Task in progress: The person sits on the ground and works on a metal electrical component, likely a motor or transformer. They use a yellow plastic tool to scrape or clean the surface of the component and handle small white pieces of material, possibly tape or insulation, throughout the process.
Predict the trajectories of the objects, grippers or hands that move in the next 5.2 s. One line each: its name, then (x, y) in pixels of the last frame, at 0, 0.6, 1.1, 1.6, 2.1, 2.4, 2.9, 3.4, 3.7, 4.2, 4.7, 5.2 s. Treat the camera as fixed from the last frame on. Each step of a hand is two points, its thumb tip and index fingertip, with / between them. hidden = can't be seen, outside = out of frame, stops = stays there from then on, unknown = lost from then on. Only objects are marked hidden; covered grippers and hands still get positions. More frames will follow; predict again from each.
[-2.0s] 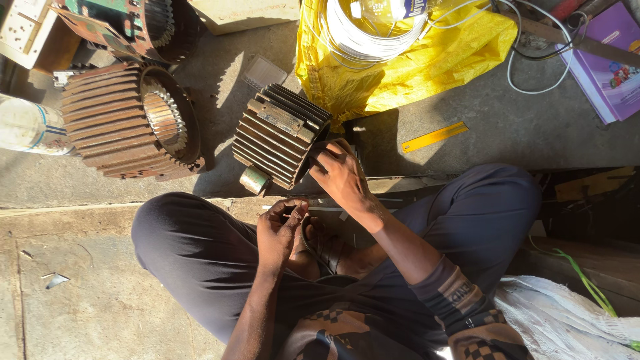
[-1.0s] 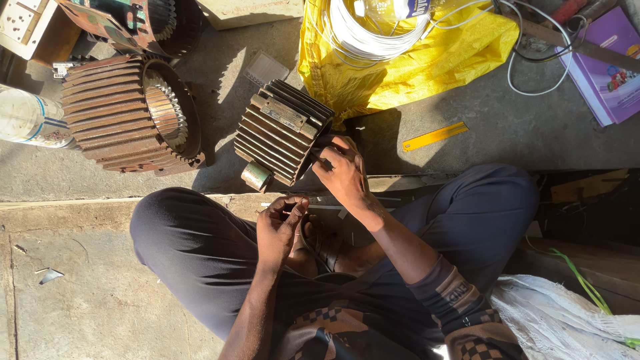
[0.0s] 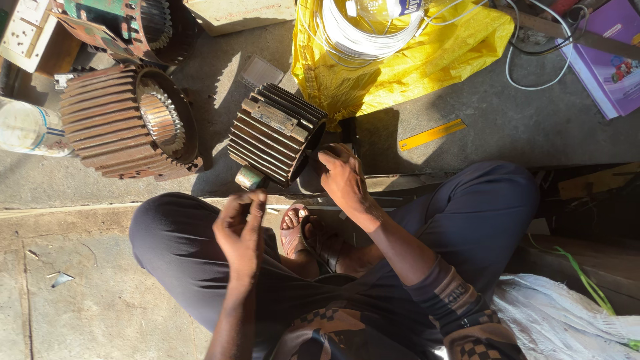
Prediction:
small dark finned motor housing: (276, 135) (277, 142) (272, 142) (269, 142) (293, 141) stops
flat yellow plastic tool: (431, 135) (431, 135) (431, 135) (431, 135) (416, 158) (373, 205) (336, 168) (320, 158) (314, 154) (316, 149) (317, 159) hidden
left hand: (262, 202)/(262, 196) (238, 120)/(240, 114) (230, 125)/(233, 124) (240, 116)/(243, 118) (241, 126)/(241, 122) (352, 222)/(355, 217) (323, 199)/(337, 201) (326, 199)/(335, 204) (330, 200)/(338, 204) (333, 203)/(340, 204) stops
right hand: (327, 171)/(320, 155) (327, 159)/(321, 153) (322, 153)/(322, 149) (328, 162)/(327, 154) (376, 193)/(391, 169) (395, 225)/(399, 220) (352, 186)/(349, 173) (326, 166)/(327, 157) (320, 165)/(327, 161) (321, 156)/(328, 158) (309, 163)/(315, 167) (317, 164)/(325, 168)

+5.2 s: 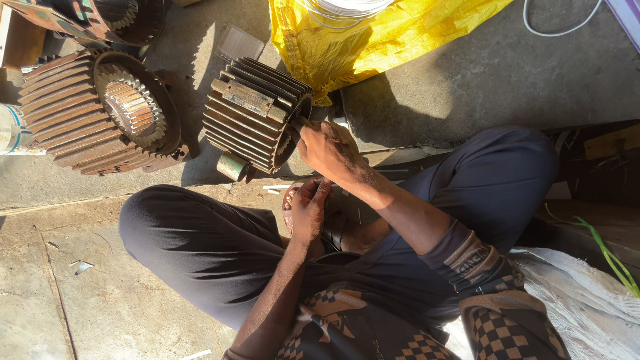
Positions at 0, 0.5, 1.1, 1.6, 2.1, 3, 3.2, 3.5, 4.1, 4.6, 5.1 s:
flat yellow plastic tool: hidden hidden hidden (347, 119) (486, 100) stops
small white insulation piece: hidden hidden hidden hidden hidden (378, 159) (371, 163) (362, 142) (367, 203) (375, 198) (374, 195)
left hand: (326, 182)/(333, 179) (329, 183)/(334, 180) (330, 184)/(334, 182) (328, 183)/(332, 180) (401, 276)/(394, 274) (428, 354)/(424, 352) (424, 358)/(421, 356) (422, 348)/(417, 342) (364, 230)/(355, 201) (371, 205)/(367, 201) (357, 201)/(351, 195)
right hand: (305, 138)/(313, 142) (302, 136)/(309, 134) (301, 143)/(307, 144) (378, 127)/(380, 131) (369, 168)/(375, 132) (375, 171)/(374, 167) (373, 165)/(374, 160) (375, 150)/(378, 143) (372, 198)/(371, 186) (375, 185)/(376, 175) (378, 183)/(375, 175)

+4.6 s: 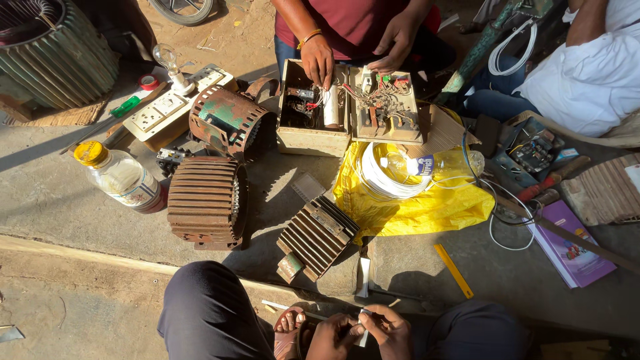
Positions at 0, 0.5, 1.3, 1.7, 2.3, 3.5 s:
left hand: (362, 329)/(357, 326) (356, 316)/(349, 313) (351, 319)/(353, 316) (347, 321)/(342, 311) (347, 318)/(346, 314) (348, 326)/(352, 316)

